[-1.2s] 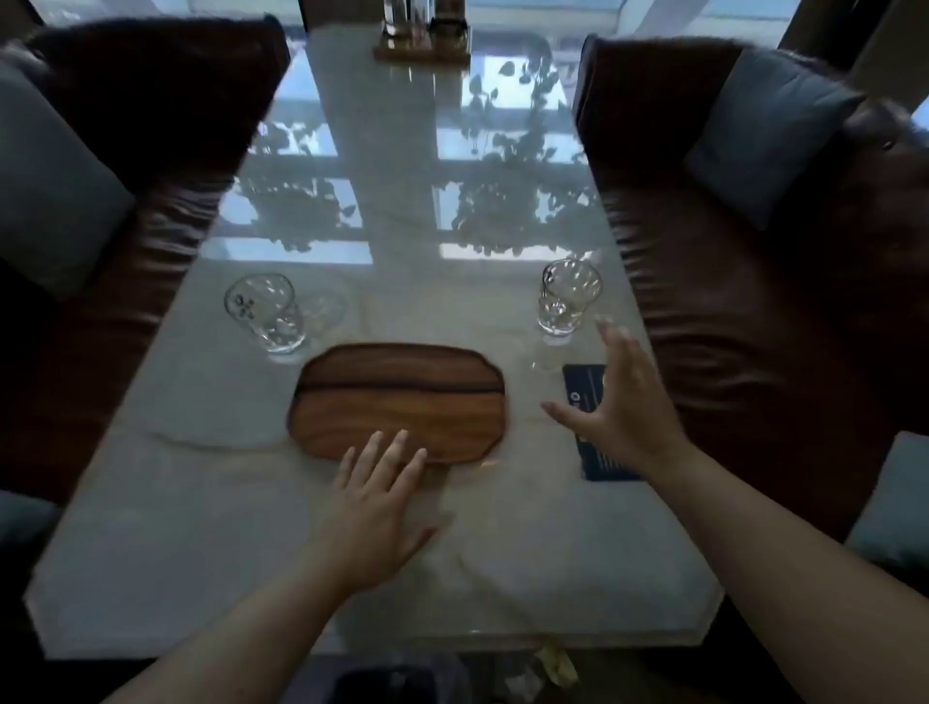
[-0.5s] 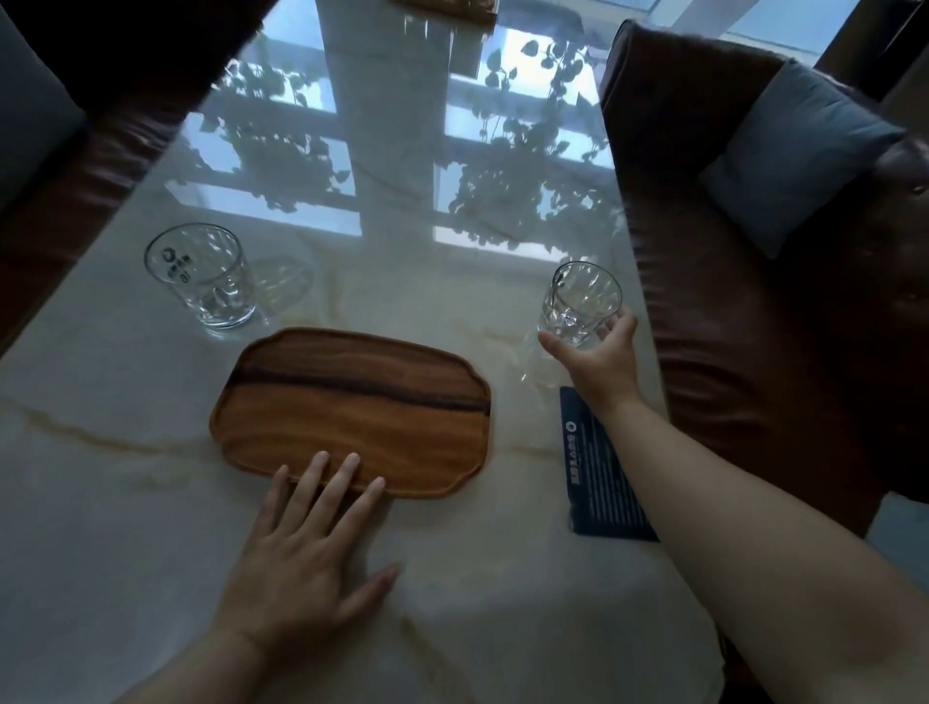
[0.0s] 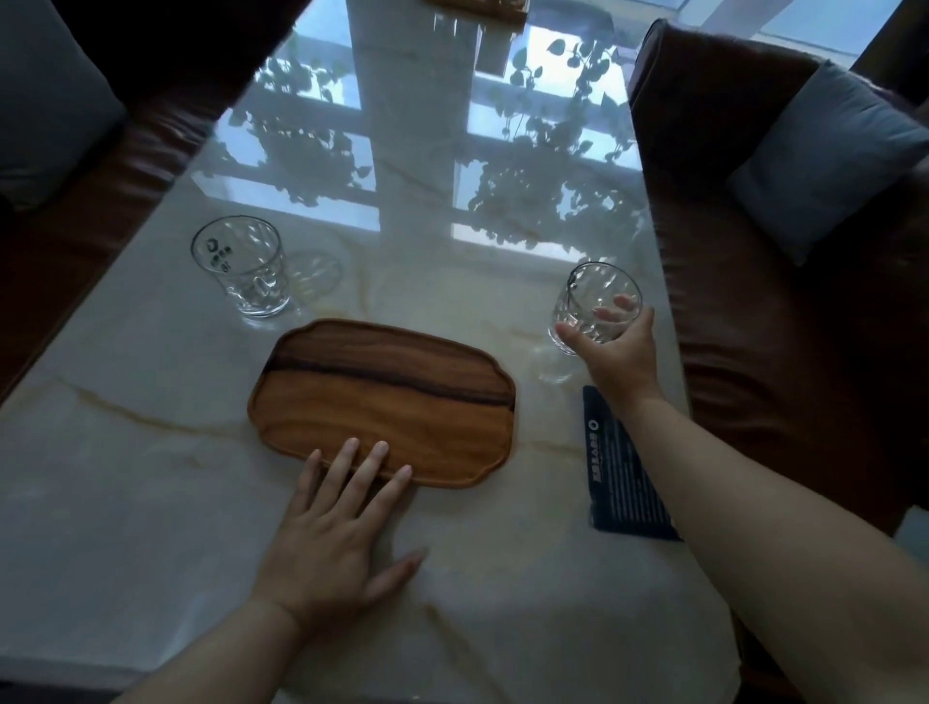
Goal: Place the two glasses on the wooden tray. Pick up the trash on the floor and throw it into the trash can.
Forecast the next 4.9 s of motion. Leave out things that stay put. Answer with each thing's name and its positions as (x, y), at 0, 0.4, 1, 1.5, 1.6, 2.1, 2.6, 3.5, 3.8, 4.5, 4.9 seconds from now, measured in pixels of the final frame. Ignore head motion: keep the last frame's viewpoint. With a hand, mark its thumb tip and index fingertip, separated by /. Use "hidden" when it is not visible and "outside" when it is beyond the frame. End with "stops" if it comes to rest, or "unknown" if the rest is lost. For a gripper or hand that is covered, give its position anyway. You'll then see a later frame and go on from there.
clear drinking glass: (595, 309) (493, 347) (434, 361) (474, 389) (478, 390) (477, 386) (467, 380) (467, 380) (467, 380) hidden hidden
clear drinking glass with dark logo: (245, 267) (245, 267) (245, 267) (307, 320) (331, 342) (355, 357) (360, 353) (360, 353) (360, 353) hidden hidden
left hand: (418, 555)/(403, 472) (358, 490)/(331, 420) (276, 295)/(192, 236) (322, 366)/(277, 291) (344, 390)/(303, 311) (367, 404)/(326, 328) (336, 449)/(276, 339) outside outside outside/(464, 701) outside/(472, 699)
right hand: (558, 326)/(609, 300) (451, 388)/(509, 331) (374, 402)/(439, 339) (416, 428)/(476, 370) (419, 428)/(479, 370) (421, 428)/(483, 368) (434, 467)/(504, 389) outside outside outside/(507, 672) outside/(507, 673)

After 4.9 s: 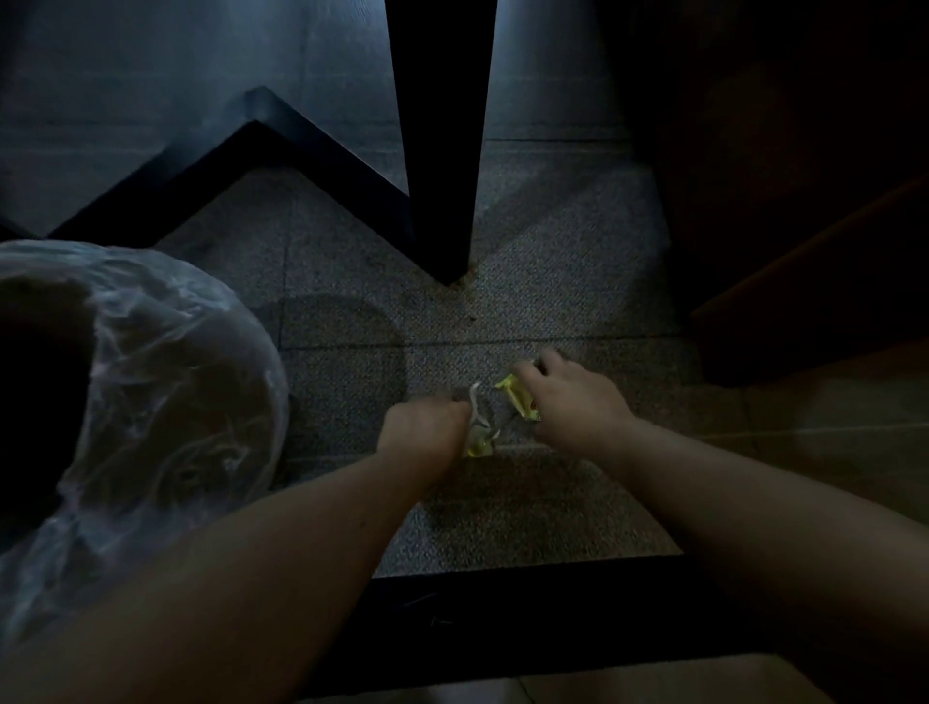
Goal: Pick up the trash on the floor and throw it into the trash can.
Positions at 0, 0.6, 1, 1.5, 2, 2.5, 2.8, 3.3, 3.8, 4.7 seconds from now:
yellow wrapper: (518, 396) (434, 305) outside outside hidden hidden hidden hidden hidden hidden
crumpled whitish wrapper: (478, 425) (335, 319) outside hidden hidden hidden hidden hidden hidden hidden
small white paper scrap: hidden hidden hidden hidden (9, 551) (9, 551) (11, 515) outside outside hidden
left hand: (458, 429)/(457, 419) (326, 335)/(315, 333) outside outside outside outside outside outside outside outside
right hand: (527, 425)/(515, 366) (411, 265)/(431, 235) outside outside outside outside outside outside outside outside

